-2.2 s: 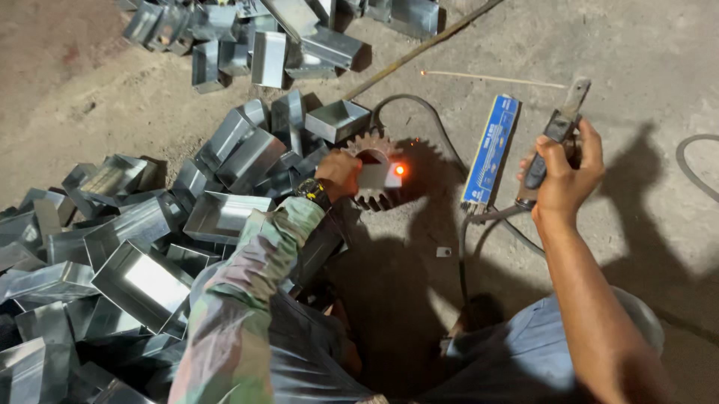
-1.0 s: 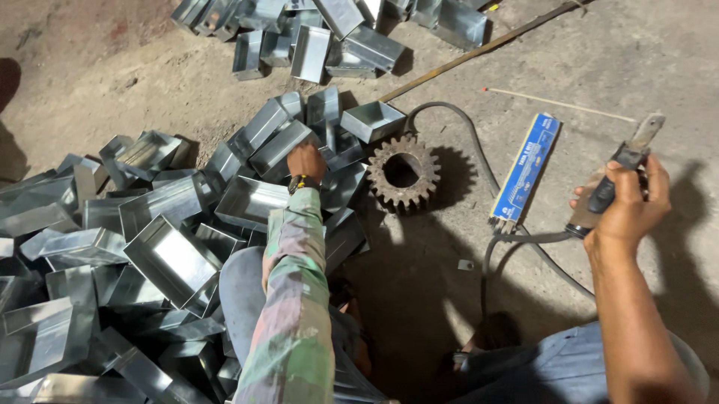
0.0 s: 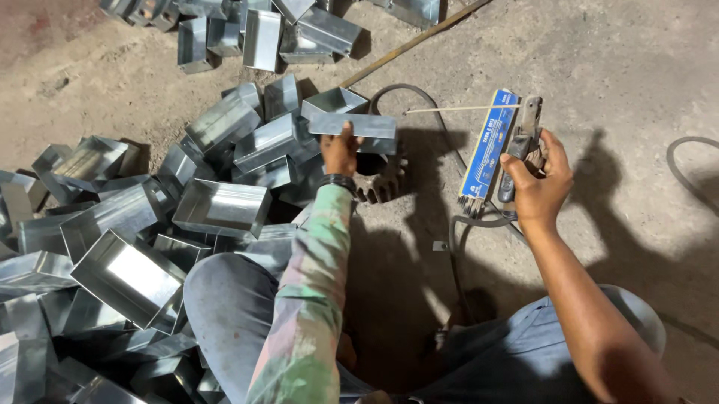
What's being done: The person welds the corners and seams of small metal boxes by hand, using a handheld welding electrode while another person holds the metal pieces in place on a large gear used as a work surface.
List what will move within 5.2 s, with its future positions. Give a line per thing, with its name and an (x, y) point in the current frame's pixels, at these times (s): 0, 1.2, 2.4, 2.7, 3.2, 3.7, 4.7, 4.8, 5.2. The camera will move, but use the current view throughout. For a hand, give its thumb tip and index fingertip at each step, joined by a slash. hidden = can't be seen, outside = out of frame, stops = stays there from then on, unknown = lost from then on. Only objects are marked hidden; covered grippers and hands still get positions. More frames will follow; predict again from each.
left hand: (346, 124)/(340, 119) (318, 175)/(313, 174) (318, 175)/(314, 178) (318, 176)/(315, 178) (320, 177)/(317, 176) (323, 176)/(319, 177) (373, 120)/(371, 115) (373, 124)/(373, 117) (312, 137)/(310, 135)

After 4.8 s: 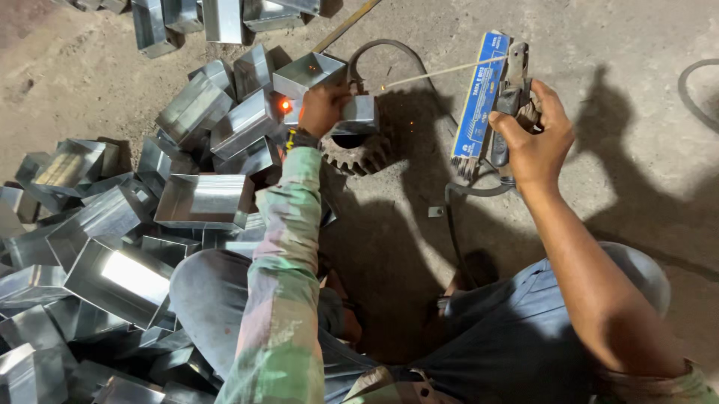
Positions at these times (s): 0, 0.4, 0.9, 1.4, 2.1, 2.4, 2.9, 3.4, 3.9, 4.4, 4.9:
welding electrode holder with rod: (508, 102) (498, 106) (495, 107) (495, 105) (490, 104) (489, 103) (487, 105) (516, 97) (501, 104) (488, 112) (485, 110)
small sheet metal box: (335, 113) (331, 115) (331, 115) (331, 115) (331, 115) (331, 115) (331, 115) (334, 116) (343, 135) (329, 106) (330, 99)
left hand: (349, 98)/(349, 90) (285, 122)/(282, 120) (275, 147)/(274, 148) (279, 144)/(277, 145) (282, 145)/(283, 143) (285, 143)/(285, 143) (287, 139)/(288, 143) (336, 115)/(338, 94) (343, 121)/(342, 126) (322, 100)/(323, 103) (304, 98)/(308, 107)
right hand: (497, 117)/(521, 86) (485, 119)/(515, 85) (483, 120)/(511, 86) (484, 123)/(504, 85) (478, 118)/(506, 82) (478, 118)/(505, 82) (478, 122)/(502, 85) (504, 112)/(525, 81) (490, 117)/(517, 86) (476, 124)/(505, 92) (471, 126)/(502, 87)

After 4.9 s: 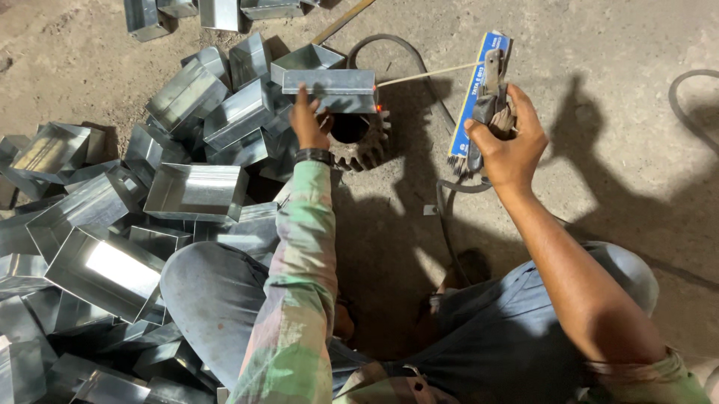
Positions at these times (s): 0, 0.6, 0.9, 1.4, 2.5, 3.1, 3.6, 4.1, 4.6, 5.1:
welding electrode holder with rod: (486, 107) (487, 105) (494, 97) (483, 104) (504, 95) (494, 103) (476, 113) (473, 113) (473, 116) (478, 106)
small sheet metal box: (329, 91) (327, 88) (327, 88) (327, 88) (326, 87) (329, 111) (322, 116) stops
left hand: (303, 88)/(306, 98) (266, 134)/(270, 134) (265, 134)/(270, 133) (274, 136)/(278, 134) (302, 90)/(307, 91) (341, 89)/(339, 86) (275, 134)/(275, 130) (267, 144)/(269, 140) (267, 144)/(268, 144) (267, 136)/(265, 133)
right hand: (472, 122)/(504, 86) (479, 123)/(500, 81) (477, 119)/(512, 77) (470, 119)/(505, 84) (487, 111)/(522, 76) (479, 118)/(507, 86) (464, 127)/(495, 90) (459, 126)/(490, 88) (462, 130)/(481, 92) (466, 123)/(492, 85)

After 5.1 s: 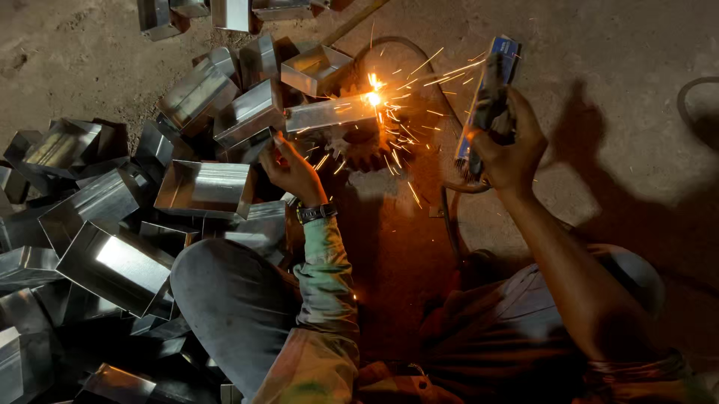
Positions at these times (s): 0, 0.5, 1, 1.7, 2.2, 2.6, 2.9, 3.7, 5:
welding electrode holder with rod: (486, 110) (532, 93) (553, 92) (540, 95) (529, 92) (519, 105) (511, 110) (498, 113) (486, 116)
small sheet metal box: (330, 116) (344, 127) outside hidden hidden hidden hidden hidden hidden
small sheet metal box: (247, 114) (247, 114) (247, 114) (236, 120) (238, 112) (266, 105) (323, 106) (346, 100) (343, 99)
left hand: (278, 136)/(276, 133) (344, 129)/(336, 127) (289, 73)/(284, 61) (285, 120)/(269, 111) (271, 108)/(265, 115) (249, 77)/(259, 87) (357, 111)/(349, 109) (379, 126)/(367, 117) (304, 153)/(299, 153)
right hand: (474, 126)/(501, 89) (515, 101)/(538, 75) (537, 99)/(555, 80) (525, 96)/(551, 80) (516, 95)/(544, 80) (502, 111)/(537, 91) (490, 118)/(528, 96) (479, 125)/(519, 97) (469, 129)/(500, 99)

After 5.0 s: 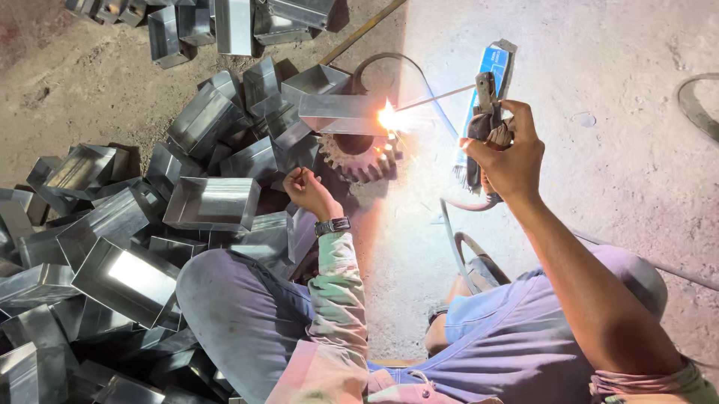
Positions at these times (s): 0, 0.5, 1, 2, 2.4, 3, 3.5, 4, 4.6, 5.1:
welding electrode holder with rod: (482, 127) (492, 117) (494, 118) (476, 125) (479, 126) (477, 122) (480, 120) (473, 123) (492, 113) (481, 121)
small sheet metal box: (343, 114) (343, 114) (334, 111) (335, 127) (336, 123) (336, 123) (336, 123) (336, 123) (338, 128) (341, 150)
left hand: (305, 170)/(300, 170) (312, 141)/(309, 143) (332, 98)/(327, 98) (284, 123)/(284, 121) (284, 122)/(283, 123) (287, 120)/(284, 118) (317, 98)/(315, 81) (276, 91)/(274, 79) (342, 141)/(335, 98) (356, 177)/(354, 168)
right hand: (465, 141)/(495, 109) (475, 133)/(510, 102) (480, 130)/(508, 105) (463, 139)/(493, 108) (470, 142)/(492, 108) (467, 140)/(487, 106) (469, 135)/(500, 106) (458, 137)/(485, 109) (477, 124)/(509, 95) (467, 132)/(499, 107)

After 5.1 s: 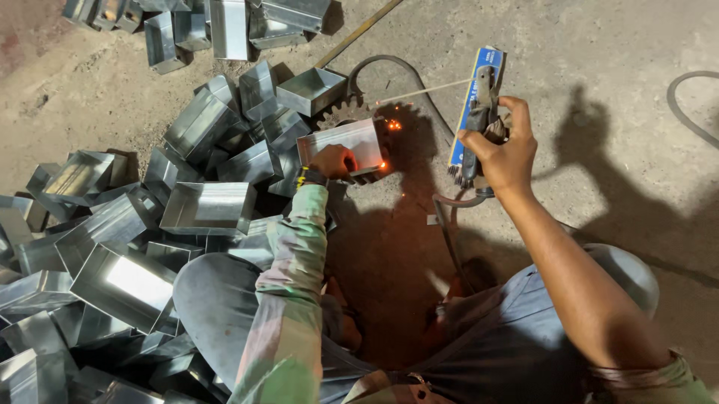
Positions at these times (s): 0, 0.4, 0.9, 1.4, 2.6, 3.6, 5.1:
welding electrode holder with rod: (477, 119) (477, 121) (464, 129) (463, 127) (468, 121) (471, 127) (465, 126)
small sheet metal box: (340, 150) (341, 144) (333, 119) (332, 119) (332, 119) (342, 131) (330, 131)
left hand: (356, 177)/(354, 168) (324, 119)/(322, 119) (309, 119)/(315, 126) (294, 160)/(298, 161) (302, 148)/(308, 152) (325, 107)/(324, 104) (285, 142)/(285, 146)
right hand: (464, 131)/(496, 105) (464, 134)/(493, 105) (451, 142)/(480, 110) (450, 139)/(480, 107) (454, 133)/(486, 100) (458, 139)/(490, 110) (454, 139)/(480, 106)

